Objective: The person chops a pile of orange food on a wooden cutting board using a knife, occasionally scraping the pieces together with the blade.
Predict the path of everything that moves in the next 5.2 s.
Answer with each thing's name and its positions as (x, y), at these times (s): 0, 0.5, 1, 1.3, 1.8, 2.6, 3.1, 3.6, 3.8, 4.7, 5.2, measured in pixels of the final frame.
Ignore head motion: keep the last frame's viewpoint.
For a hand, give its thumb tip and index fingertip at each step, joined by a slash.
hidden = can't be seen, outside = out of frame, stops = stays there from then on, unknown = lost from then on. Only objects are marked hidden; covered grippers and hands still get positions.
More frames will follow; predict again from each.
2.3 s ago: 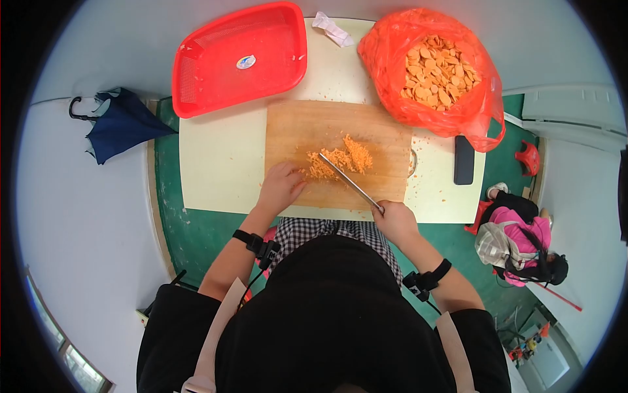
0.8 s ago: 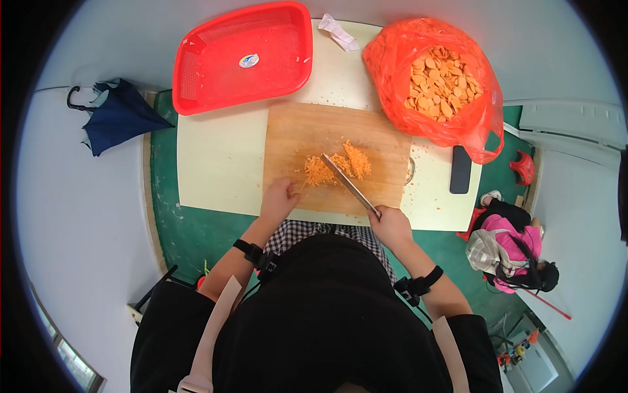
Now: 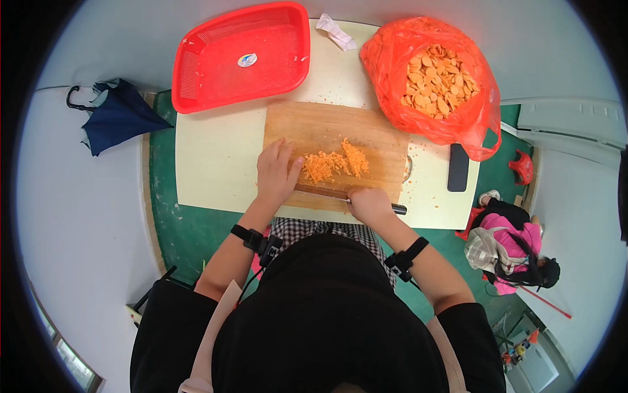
steel cleaver with black handle: (339, 196) (342, 191) (342, 184) (343, 184) (343, 179) (342, 176) (345, 170) (347, 173) (344, 176) (345, 169) (347, 160)
left hand: (297, 159)/(291, 148) (296, 190)/(296, 184) (298, 179)/(296, 175) (298, 178)/(295, 177) (297, 174)/(294, 173) (299, 170)/(295, 168) (299, 166)/(297, 163) (299, 167)/(297, 165) (299, 170)/(296, 169) (301, 163)/(296, 161) (302, 157)/(301, 153)
right hand: (351, 203)/(355, 203) (353, 194)/(355, 193) (354, 188)/(358, 189) (353, 189)/(359, 188) (353, 185)/(359, 185) (353, 181)/(357, 180) (355, 175)/(359, 174) (355, 179)/(361, 178) (354, 183)/(359, 182) (353, 174)/(358, 174) (354, 165)/(361, 165)

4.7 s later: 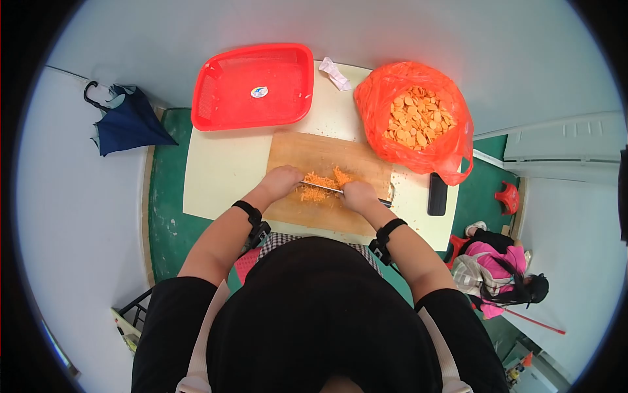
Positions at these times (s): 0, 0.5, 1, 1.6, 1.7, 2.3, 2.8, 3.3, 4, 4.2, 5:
steel cleaver with black handle: (336, 191) (337, 184) (334, 191) (332, 199) (333, 200) (331, 207) (322, 198) (315, 198) (353, 194) (347, 196) (349, 174)
left hand: (298, 183)/(295, 182) (300, 179)/(299, 175) (296, 185)/(294, 183) (296, 191)/(294, 189) (295, 193)/(293, 191) (294, 200)/(291, 199) (256, 167)/(251, 169) (238, 182)/(226, 193) (243, 192)/(238, 195) (248, 193)/(244, 196) (267, 211)/(263, 215)
right hand: (342, 195)/(347, 197) (343, 188)/(349, 189) (342, 196)/(345, 196) (343, 203)/(345, 203) (343, 203)/(346, 204) (341, 212)/(345, 213) (333, 216)/(338, 220) (322, 218)/(328, 222) (360, 216)/(363, 222) (357, 218)/(360, 223) (367, 193)/(371, 193)

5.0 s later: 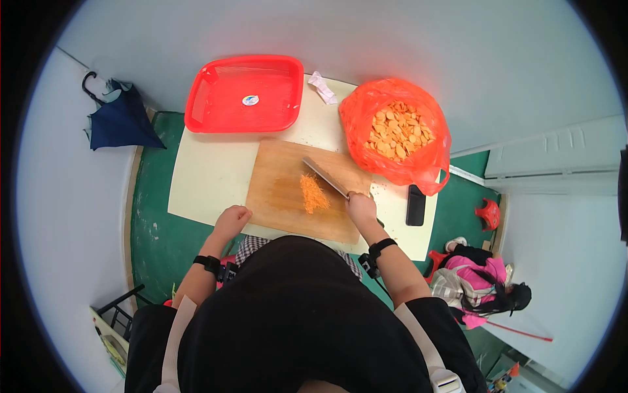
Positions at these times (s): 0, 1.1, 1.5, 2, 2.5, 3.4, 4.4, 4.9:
steel cleaver with black handle: (331, 183) (342, 186) (334, 197) (336, 200) (346, 195) (332, 210) (335, 207) (328, 209)
left hand: (250, 213)/(246, 218) (247, 215)/(243, 218) (247, 216)/(243, 220) (246, 219)/(242, 222) (242, 218)/(238, 222) (272, 197)/(266, 196) (271, 193)/(265, 191) (271, 192)/(264, 191)
right hand: (347, 201)/(351, 201) (352, 207)/(357, 211) (348, 214)/(353, 218) (345, 218)/(351, 224) (352, 217)/(356, 222) (337, 229)/(341, 235) stops

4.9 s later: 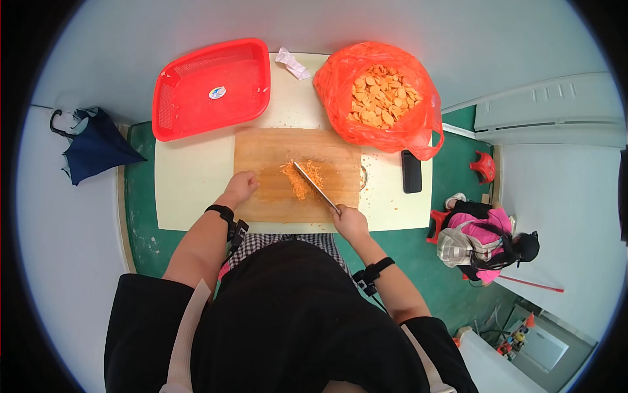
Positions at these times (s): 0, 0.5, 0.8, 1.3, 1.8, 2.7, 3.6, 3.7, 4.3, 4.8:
steel cleaver with black handle: (321, 192) (319, 189) (317, 183) (309, 186) (316, 186) (301, 192) (301, 195) (300, 194) (302, 199) (305, 190)
left hand: (258, 184)/(250, 185) (258, 184)/(250, 186) (257, 183)/(250, 185) (257, 185)/(250, 185) (241, 165)/(239, 155) (265, 173)/(269, 168) (201, 180)/(204, 177) stops
right hand: (333, 208)/(338, 213) (331, 205)/(337, 211) (329, 201)/(335, 209) (321, 203)/(330, 208) (325, 207)/(331, 213) (307, 213)/(312, 219) (309, 215)/(315, 220) (308, 215)/(314, 221) (313, 217)/(319, 221) (314, 209)/(321, 216)

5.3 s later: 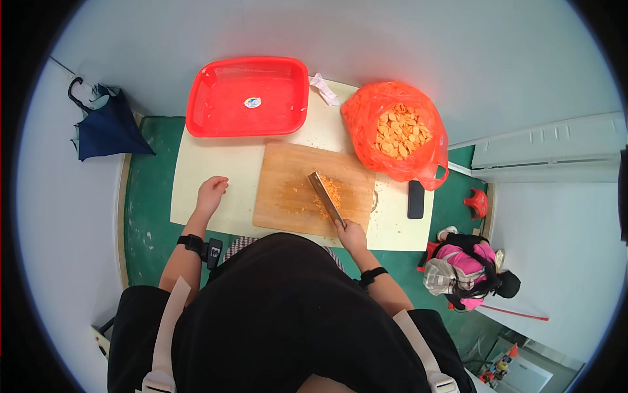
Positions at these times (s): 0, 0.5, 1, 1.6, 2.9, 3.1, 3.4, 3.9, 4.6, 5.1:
left hand: (225, 183)/(227, 181) (227, 186)/(229, 183) (227, 184)/(229, 182) (226, 186)/(228, 183) (234, 176)/(236, 173) (247, 171)/(249, 168) (265, 173)/(266, 171) (273, 180)/(274, 178) (268, 182)/(269, 180) (255, 177)/(257, 175)

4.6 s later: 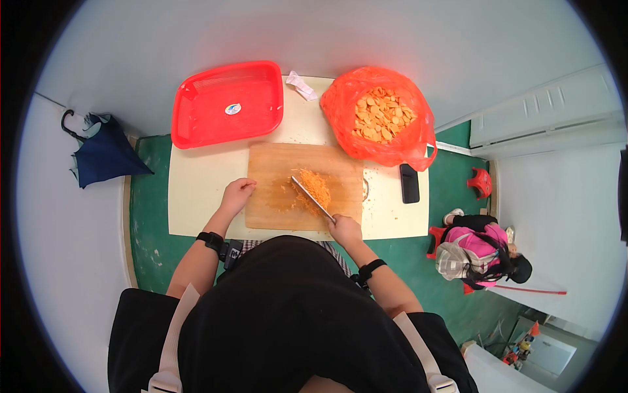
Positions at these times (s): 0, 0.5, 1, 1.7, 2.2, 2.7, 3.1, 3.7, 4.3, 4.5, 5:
steel cleaver with black handle: (316, 202) (313, 203) (323, 198) (317, 200) (311, 208) (311, 219) (308, 192) (312, 187) (337, 179) (326, 173) (338, 176)
left hand: (253, 186)/(254, 184) (240, 182)/(242, 180) unknown
right hand: (327, 218)/(335, 224) (326, 219)/(333, 225) (331, 216)/(338, 223) (328, 218)/(334, 225) (323, 223)/(331, 228) (323, 231)/(329, 235) (318, 209)/(326, 216) (323, 203)/(330, 211) (348, 194)/(354, 197) (342, 181)/(344, 179) (355, 188)/(355, 181)

